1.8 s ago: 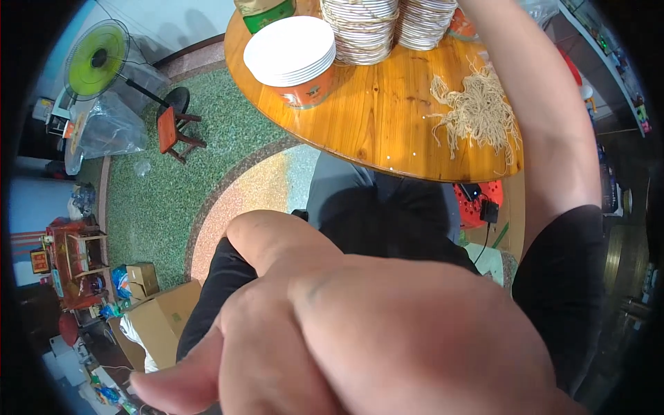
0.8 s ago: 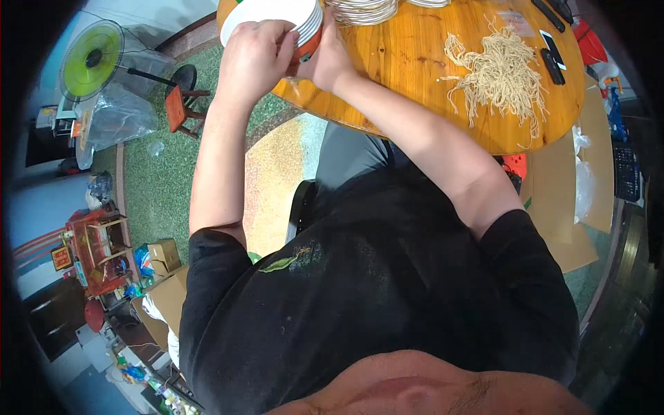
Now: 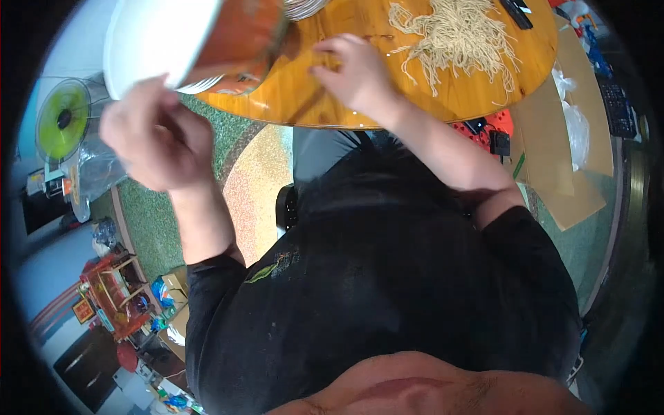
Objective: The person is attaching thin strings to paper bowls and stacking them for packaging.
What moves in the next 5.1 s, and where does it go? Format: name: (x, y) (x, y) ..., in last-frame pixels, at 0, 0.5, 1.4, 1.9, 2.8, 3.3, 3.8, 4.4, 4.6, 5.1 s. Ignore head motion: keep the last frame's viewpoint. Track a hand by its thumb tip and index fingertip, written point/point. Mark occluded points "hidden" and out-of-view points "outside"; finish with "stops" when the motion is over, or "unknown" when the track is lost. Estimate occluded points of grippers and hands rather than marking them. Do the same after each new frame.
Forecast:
orange paper bowl with white interior: (197, 37) (342, 48) (340, 47) (340, 47) (340, 47) (340, 47) (340, 47) (358, 90) (356, 91) (381, 82)
thin beige string: hidden hidden (432, 60) (433, 83) (440, 109) (376, 150) (394, 133) (416, 93) (405, 117) (419, 146)
left hand: (157, 97)/(159, 86) (319, 93)/(331, 84) (428, 57)/(433, 68) (423, 71)/(427, 77) (419, 119)/(419, 113) (263, 181)/(263, 172) (386, 124)/(386, 127) (350, 87)/(344, 60) (354, 76)/(337, 62) (353, 79)/(364, 30)
right hand: (307, 72)/(311, 47) (436, 24)/(437, 19) (438, 63)/(441, 59) (441, 87)/(445, 83) (429, 61)/(431, 60) (438, 30)/(439, 23) (386, 108)/(370, 104) (407, 66)/(405, 58) (400, 84)/(397, 76) (446, 46)/(435, 48)

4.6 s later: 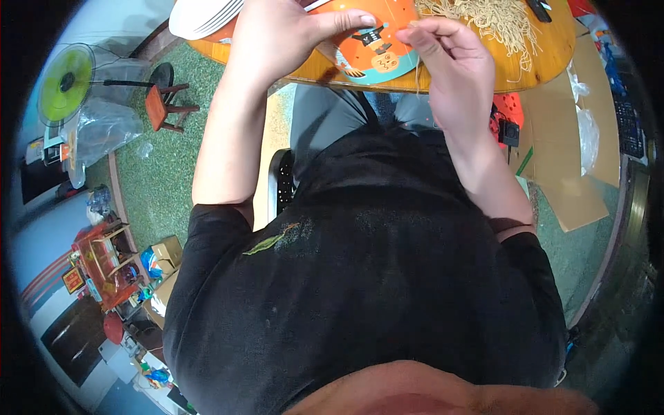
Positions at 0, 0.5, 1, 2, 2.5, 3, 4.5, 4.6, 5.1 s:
orange paper bowl with white interior: (368, 37) (396, 33) (385, 40) (378, 19) (394, 21) (375, 22) (367, 32) (362, 32) (362, 35)
thin beige string: (418, 67) (431, 107) (430, 107) (437, 103) (437, 34) (416, 40) (394, 39) (388, 37) (386, 34)
left hand: (368, 16)/(351, 3) (366, 9)/outside (366, 30)/outside (348, 26)/outside (373, 28)/(368, 15) (386, 41)/(362, 23) (371, 11)/outside (375, 16)/(381, 7) (378, 28)/(387, 25)
right hand: (416, 32)/(414, 27) (467, 10)/(455, 10) (455, 18)/(447, 19) (466, 25)/(464, 27) (423, 27)/(436, 31) (410, 38)/(415, 40) (399, 48)/(407, 46) (397, 43)/(404, 44) (390, 39)/(396, 42)

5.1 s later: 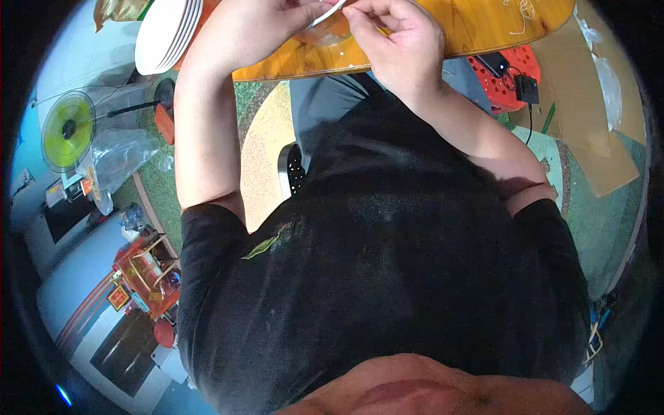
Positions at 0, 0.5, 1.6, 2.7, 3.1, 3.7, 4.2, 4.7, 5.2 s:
orange paper bowl with white interior: (320, 19) (324, 23) (331, 23) (349, 24) (331, 25) (333, 26) (325, 26) (328, 29) (326, 33)
thin beige string: (345, 9) (344, 10) (347, 8) (390, 35) (338, 18) (337, 15) (371, 38) (399, 61) (399, 61)
left hand: (330, 7)/(340, 0) (331, 6)/(328, 7) (327, 12)/(323, 7) (340, 10)/(336, 12) (336, 3)/(336, 2) (335, 4)/(337, 3) (334, 10)/outside (348, 25)/(338, 16) (363, 26)/(348, 17)
right hand: (351, 15)/(359, 16) (351, 13)/(357, 12) (359, 21)/(364, 14) outside (362, 26)/(370, 16) (351, 16)/(363, 6) (358, 5)/(360, 17) (375, 9)/(380, 22) (375, 12)/(369, 20)

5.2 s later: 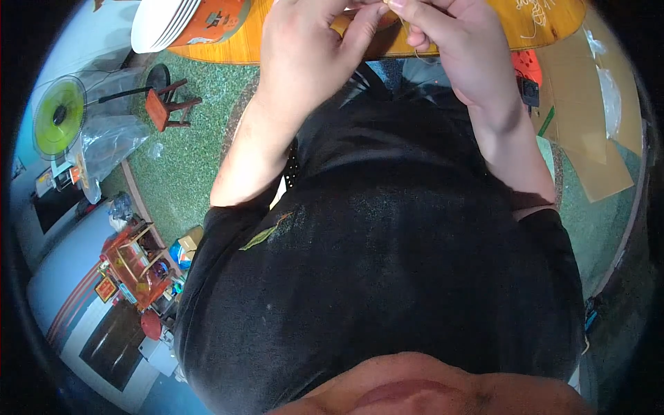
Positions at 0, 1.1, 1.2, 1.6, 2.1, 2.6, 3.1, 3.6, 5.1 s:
orange paper bowl with white interior: (351, 10) (362, 9) (345, 11) (340, 20) (360, 19) (354, 22) (351, 28) (348, 22) (347, 18)
thin beige string: (418, 50) (374, 22) (377, 20) (369, 14) (395, 19) (375, 32) (379, 16) (370, 11) (374, 6)
left hand: (390, 8)/outside (369, 35)/(367, 20) (373, 43)/(369, 28) (369, 27)/(355, 3) (367, 3)/outside (363, 11)/outside (371, 5)/outside outside (368, 12)/outside
right hand: outside/(390, 5) outside outside outside (410, 42)/(415, 31) (398, 25)/(404, 20) (385, 27)/(391, 28) (391, 10)/(385, 19) outside/(384, 5)

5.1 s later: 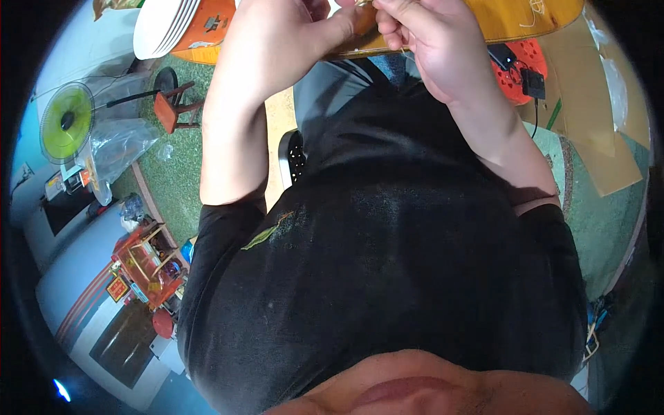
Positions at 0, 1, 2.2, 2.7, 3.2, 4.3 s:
orange paper bowl with white interior: (337, 17) (342, 13) outside outside outside outside
thin beige string: (363, 3) outside (401, 26) (376, 47) (373, 43) outside
left hand: (357, 9)/outside outside (377, 26)/(386, 2) (365, 19)/(366, 16) (259, 23)/(263, 20) (247, 45)/(255, 21)
right hand: outside/(373, 1) outside (407, 32)/(409, 28) (401, 81)/(429, 46) (480, 98)/(473, 83) unknown

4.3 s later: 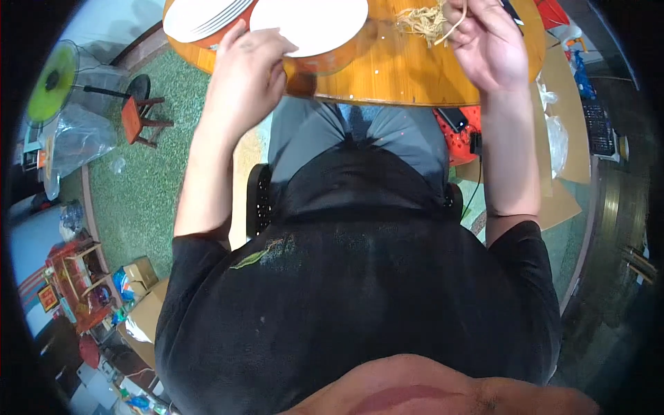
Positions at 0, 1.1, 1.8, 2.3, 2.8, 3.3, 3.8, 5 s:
orange paper bowl with white interior: (310, 23) (338, 64) (337, 72) (338, 62) (330, 52) (330, 52) (330, 52) (347, 66)
thin beige string: (454, 23) (366, 59) (366, 57) (366, 56) (402, 68) (378, 62) (368, 74) (367, 59)
left hand: (274, 65)/(291, 47) (325, 61)/(323, 49) (344, 61)/(332, 46) (348, 62)/(334, 38) (388, 92)/(384, 74) (361, 90)/(358, 86) (352, 91)/(349, 83) (364, 62)/(368, 46)
right hand: outside (371, 33)/(366, 32) (358, 29)/(354, 30) (378, 23)/(372, 20) (435, 53)/(422, 55) (400, 71)/(411, 50) (364, 93)/(366, 89) (380, 66)/(391, 67)

